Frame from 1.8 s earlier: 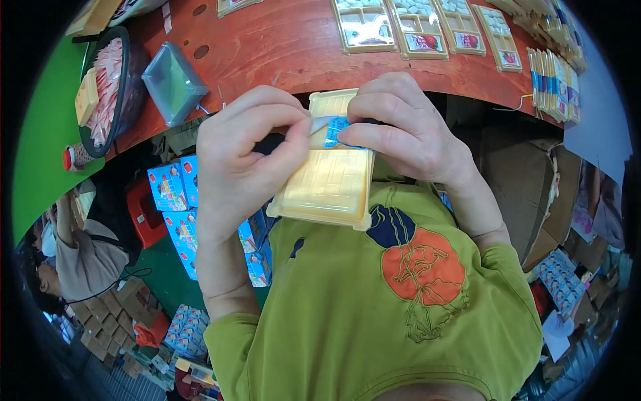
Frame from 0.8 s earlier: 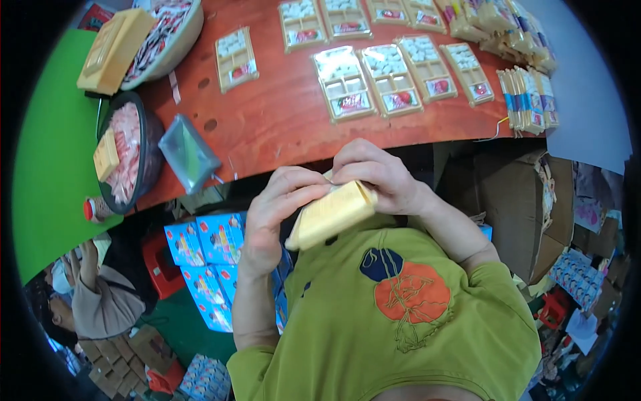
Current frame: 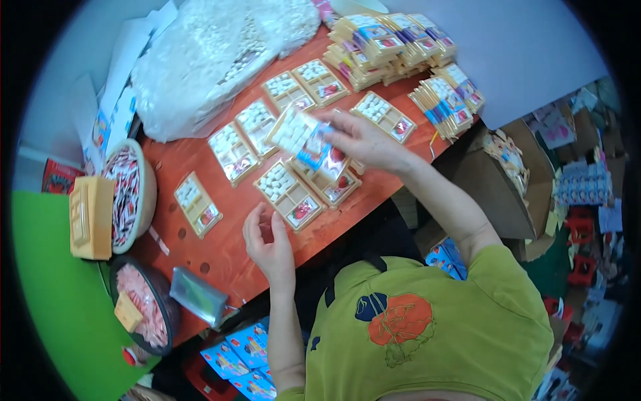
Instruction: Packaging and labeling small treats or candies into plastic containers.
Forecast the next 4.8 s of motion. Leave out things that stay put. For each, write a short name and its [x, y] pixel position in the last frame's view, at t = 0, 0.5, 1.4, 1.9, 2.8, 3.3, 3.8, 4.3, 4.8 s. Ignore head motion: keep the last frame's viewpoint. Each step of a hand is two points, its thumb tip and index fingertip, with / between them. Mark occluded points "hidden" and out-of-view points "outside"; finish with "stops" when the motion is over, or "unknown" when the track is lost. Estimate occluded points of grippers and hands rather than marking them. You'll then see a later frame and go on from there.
candy tray with blue label: [309, 143] [420, 93] [404, 124] stops
white bowl: [359, 5] [359, 5] [359, 5] [359, 5] [359, 5] [359, 5] [359, 5] [359, 5] outside
beige candy tray: [347, 149] [347, 149] [347, 149] [347, 149] [329, 163] [320, 158] stops
left hand: [275, 216]/[263, 204] [339, 99]/[333, 91] [402, 166]/[395, 138] [374, 216]/[370, 197] [335, 204]/[308, 185] [230, 286]/[209, 287] [248, 286]/[232, 282] [241, 261]/[231, 254] [240, 262]/[230, 259]
right hand: [324, 135]/[313, 121] [435, 88]/[433, 77] [419, 123]/[419, 111] [385, 149]/[387, 132] [308, 151]/[303, 134] [258, 206]/[245, 198] [160, 202]/[144, 201] [309, 6]/outside [326, 14]/[327, 13]

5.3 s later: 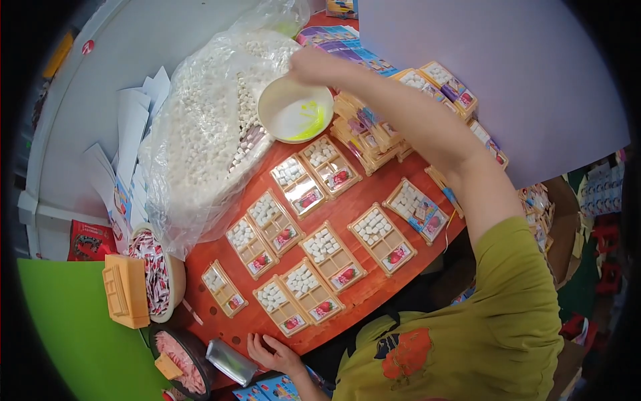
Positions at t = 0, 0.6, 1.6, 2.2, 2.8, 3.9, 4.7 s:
multicolored label sheet: [335, 42] [320, 45] [329, 67] [279, 43] [216, 381] outside [309, 399]
yellow label strip: hidden hidden hidden hidden [216, 353] outside outside
yellow label strip: hidden hidden hidden hidden [211, 343] [230, 400] [286, 400]
left hand: [264, 338]/[256, 336] [266, 339]/[259, 338] [268, 337]/[262, 336] [262, 349]/[260, 342] [212, 362]/[206, 333] [211, 390]/[191, 370] [259, 389]/[229, 369]
right hand: [294, 83]/[303, 80] [336, 95]/[349, 83] [302, 43]/[303, 42] outside [316, 316]/[314, 305] [332, 327]/[302, 265] [392, 321]/[369, 285]

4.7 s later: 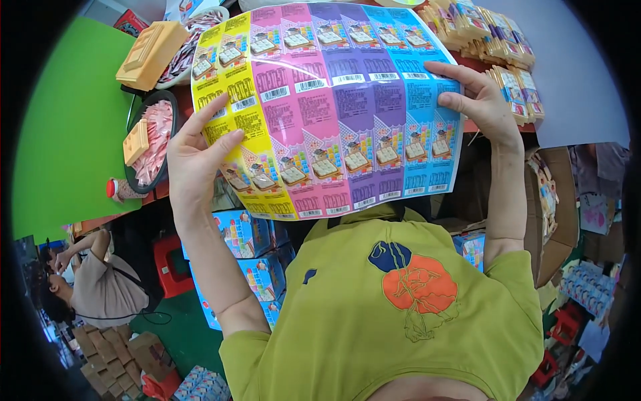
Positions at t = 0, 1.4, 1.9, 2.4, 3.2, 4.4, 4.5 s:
multicolored label sheet: [325, 108] [352, 168] [362, 160] [388, 172] [315, 128] [222, 133] [222, 134]
yellow label strip: [240, 188] [254, 184] [268, 175] [264, 190] [260, 208] [236, 176] [230, 181]
yellow label strip: [260, 165] [283, 176] [299, 164] [283, 175] [265, 188] [212, 165] [208, 168]
left hand: [241, 133]/[226, 97] [229, 138]/[235, 137] [266, 137]/[253, 123] [344, 167]/[327, 168] [238, 190]/[242, 191] [214, 202]/[219, 195] [214, 200]/[219, 194]
right hand: [440, 100]/[427, 68] [465, 127]/[456, 110] [417, 128]/[412, 113] [420, 148]/[423, 137] [321, 20]/[322, 24] [236, 169]/[224, 166] [232, 178]/[221, 174]

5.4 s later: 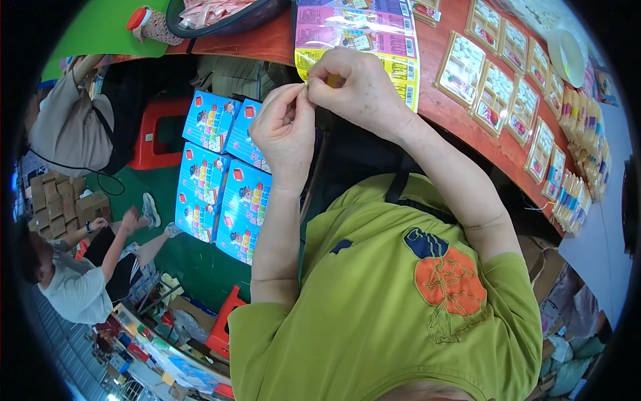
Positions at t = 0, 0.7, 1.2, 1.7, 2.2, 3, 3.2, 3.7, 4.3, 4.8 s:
multicolored label sheet: [357, 35] [348, 30] [329, 26] stops
yellow label strip: [361, 88] [355, 67] [583, 117] [469, 134] [481, 133] [464, 63] [462, 62] [448, 60] [445, 63] [433, 109]
beige candy tray: [461, 68] [461, 68] [461, 68] [461, 68] [461, 68] [461, 68] [461, 68] [461, 68] [453, 66] [443, 109]
yellow label strip: [386, 68] [336, 60] [356, 55] stops
left hand: [308, 91]/[307, 88] [291, 74]/[299, 79] [278, 78]/[266, 77] [439, 105]/[450, 112] [460, 94]/[460, 101] [436, 37]/[436, 46] [435, 40]/[436, 47] [425, 42]/[417, 34] [423, 50]/[423, 34] [407, 104]/[412, 86]
right hand: [315, 83]/[318, 79] [368, 43]/[355, 42] [594, 142]/[593, 126] [468, 159]/[494, 143] [503, 149]/[505, 127] [493, 77]/[500, 60] [492, 74]/[500, 58] [481, 71]/[486, 59] [465, 85]/[461, 69] [455, 133]/[452, 109]

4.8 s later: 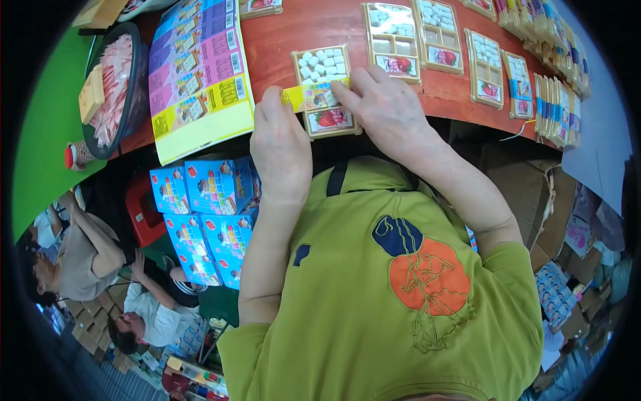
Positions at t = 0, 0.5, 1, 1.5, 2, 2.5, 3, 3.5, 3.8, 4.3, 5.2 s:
yellow label strip: [317, 96] [324, 129] [323, 124] [320, 124] [322, 126] [353, 174] [415, 192] [412, 197] [395, 211] [382, 224] [446, 3]
beige candy tray: [325, 91] [328, 113] [323, 109] [323, 112] [324, 113] [332, 146] [364, 214] [371, 214] [350, 220] [384, 233] [433, 3]
left hand: [289, 108]/[278, 90] [304, 134]/[306, 126] [302, 122]/[302, 115] [312, 129]/[308, 117] [324, 118]/[326, 106] [324, 165]/[324, 133] [355, 207]/[353, 188] [358, 198]/[361, 188] [348, 210]/[344, 192] [366, 219]/[380, 208] [333, 74]/[311, 43]
right hand: [359, 105]/[340, 83] [360, 112]/[338, 98] [360, 113]/[335, 99] [358, 109]/[333, 96] [359, 109]/[334, 96] [373, 131]/[352, 106] [412, 186]/[400, 175] [450, 160]/[442, 115] [398, 180]/[389, 161] [382, 210]/[348, 160] [439, 25]/[435, 8]

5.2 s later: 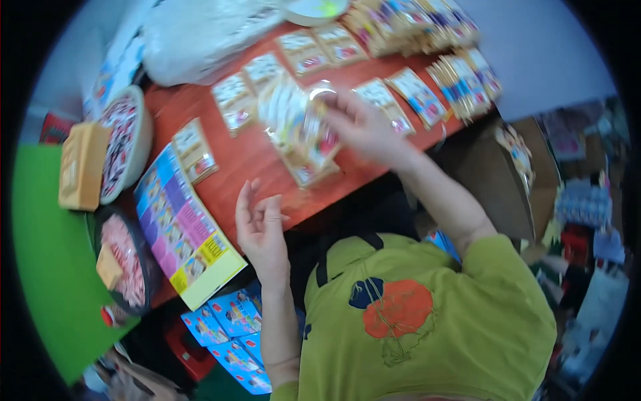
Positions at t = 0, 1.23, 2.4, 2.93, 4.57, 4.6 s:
multicolored label sheet: [183, 227] [183, 227] [192, 220] [196, 232] [187, 238] [187, 238]
yellow label strip: [301, 120] [422, 91] [424, 96] stops
beige candy tray: [298, 118] [423, 86] [424, 96] stops
yellow label strip: [199, 263] [199, 263] [212, 239] [214, 270] [256, 236] [259, 231]
left hand: [275, 202]/[250, 184] [323, 193]/[323, 180] [194, 285]/[193, 275] [204, 284]/[197, 282] [234, 260]/[235, 233] [238, 252]/[242, 225]
right hand: [323, 115]/[315, 99] [422, 99]/[429, 85] [195, 278]/[190, 274] [190, 281]/[191, 276] [274, 249]/[267, 249] [277, 254]/[267, 254]

